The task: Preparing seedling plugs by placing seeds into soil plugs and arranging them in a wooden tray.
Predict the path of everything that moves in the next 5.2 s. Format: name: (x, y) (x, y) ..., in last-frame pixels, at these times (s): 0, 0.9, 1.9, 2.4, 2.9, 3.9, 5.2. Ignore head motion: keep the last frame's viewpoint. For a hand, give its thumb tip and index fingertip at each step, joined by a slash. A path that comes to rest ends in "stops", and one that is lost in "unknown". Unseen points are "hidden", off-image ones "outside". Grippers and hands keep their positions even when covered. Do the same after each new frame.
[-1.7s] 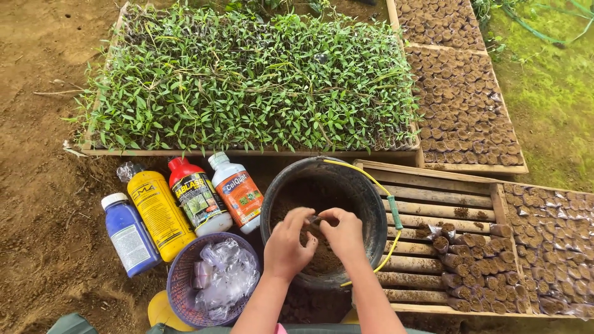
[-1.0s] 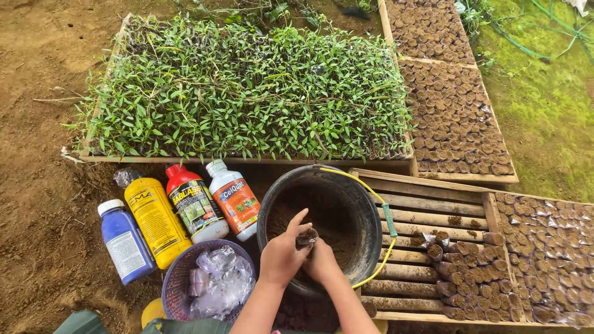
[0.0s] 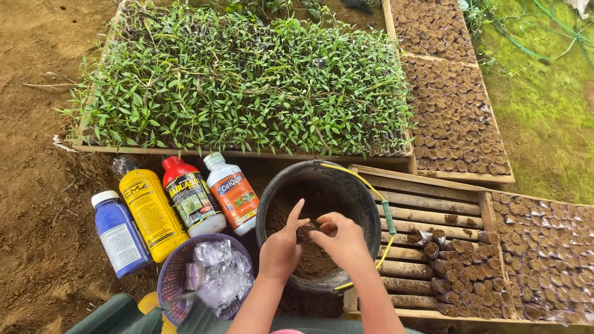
left hand: (297, 242)/(301, 203) (296, 241)/(298, 202) (301, 235)/(299, 203) (297, 243)/(299, 203) (292, 244)/(295, 202) (297, 239)/(297, 202) (311, 242)/(311, 214)
right hand: (313, 233)/(316, 224) (313, 247)/(309, 243) (314, 228)/(310, 222) (318, 231)/(312, 224) (302, 257)/(302, 259) (302, 226)/(309, 212) (312, 228)/(312, 219)

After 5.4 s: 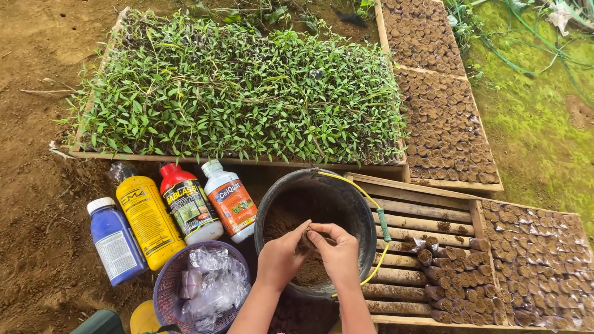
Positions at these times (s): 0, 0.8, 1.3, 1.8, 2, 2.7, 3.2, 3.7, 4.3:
right hand: (309, 234)/(309, 227) (306, 237)/(302, 237) (313, 242)/(312, 236) (327, 231)/(314, 223) (312, 226)/(318, 211) (301, 234)/(303, 220) (307, 229)/(304, 223) (300, 235)/(301, 224) (325, 234)/(317, 229)

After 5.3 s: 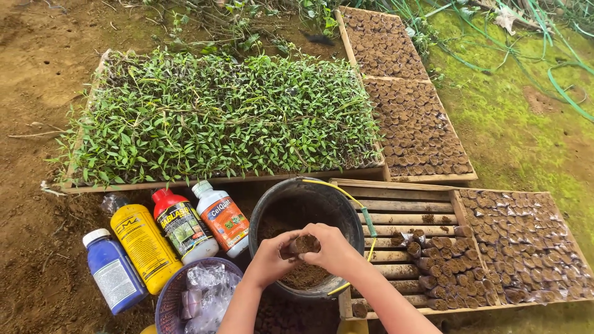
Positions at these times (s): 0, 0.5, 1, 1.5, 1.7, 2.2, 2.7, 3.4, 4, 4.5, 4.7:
small plastic soil plug bag: (302, 245) (297, 248) (298, 247) (297, 249) (298, 247) (299, 248) (398, 246) (365, 293) (361, 297) stops
left hand: (301, 259)/(306, 231) (300, 259)/(302, 251) (302, 261)/(306, 246) (302, 262)/(303, 245) (300, 261)/(303, 245) (296, 262)/(298, 223) (296, 258)/(300, 232) (294, 243)/(299, 232) (289, 243)/(297, 236) (292, 243)/(300, 235) (285, 238)/(288, 225)
right hand: (303, 256)/(301, 242) (299, 249)/(302, 244) (295, 250)/(300, 244) (295, 242)/(300, 242) (295, 248)/(299, 241) (302, 260)/(291, 243) (395, 260)/(387, 243) (370, 306)/(361, 292) (374, 307)/(355, 289) (365, 241)/(369, 237) (306, 261)/(309, 260)

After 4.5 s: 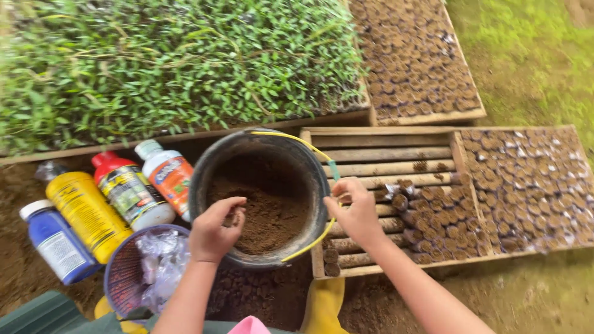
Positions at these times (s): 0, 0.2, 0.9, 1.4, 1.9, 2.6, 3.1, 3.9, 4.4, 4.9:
small plastic soil plug bag: hidden hidden (151, 248) (161, 235) (234, 221) (243, 199) (240, 198) (231, 201) stops
left hand: (238, 209)/(245, 200) (226, 205)/(227, 190) (137, 250)/(142, 238) (165, 241)/(163, 204) (229, 223)/(234, 214) (235, 204)/(235, 195) (234, 203)/(236, 194) (233, 202)/(235, 191) (229, 202)/(234, 197) (229, 202)/(234, 196)
right hand: (327, 202)/(331, 197) (248, 230)/(252, 229) (159, 253)/(163, 247) (173, 236)/(168, 234) (249, 216)/(245, 217) (247, 229)/(244, 211) (260, 205)/(259, 193) (235, 198)/(228, 199) (230, 199)/(225, 197) (241, 198)/(234, 198)

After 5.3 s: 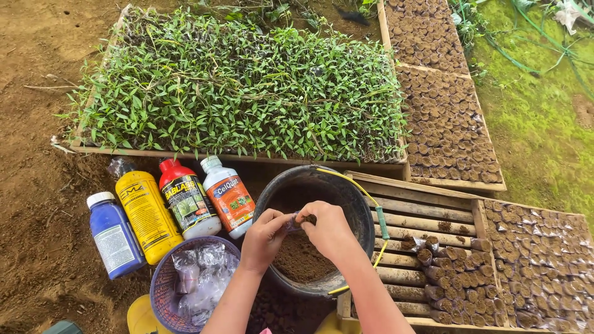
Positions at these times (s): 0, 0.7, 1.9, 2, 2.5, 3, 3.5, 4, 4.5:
left hand: (286, 224)/(293, 219) (287, 223)/(295, 214) (297, 240)/(298, 214) (296, 238)/(299, 213) (297, 236)/(299, 213) (296, 237)/(298, 219) (302, 232)/(299, 217) (300, 231)/(297, 224) (296, 238)/(296, 225)
right hand: (306, 226)/(299, 223) (298, 225)/(298, 215) (312, 240)/(311, 229) (315, 234)/(313, 222) (313, 229)/(305, 217) (303, 215)/(303, 218) (283, 261)/(279, 242) (314, 232)/(311, 222) (312, 230)/(302, 223)

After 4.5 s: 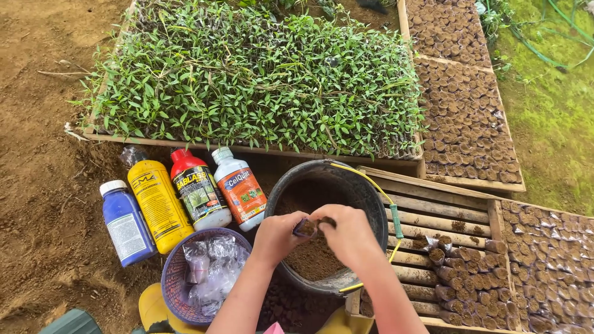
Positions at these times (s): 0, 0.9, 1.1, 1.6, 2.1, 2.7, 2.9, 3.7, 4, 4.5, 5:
right hand: (325, 228)/(314, 220) (328, 219)/(328, 210) (324, 211)/(326, 203) (322, 211)/(318, 204) (328, 235)/(307, 229) (305, 261)/(309, 256) (303, 263)/(302, 258) (311, 227)/(316, 219) (317, 223)/(313, 221) (326, 229)/(324, 218) (323, 226)/(324, 213)

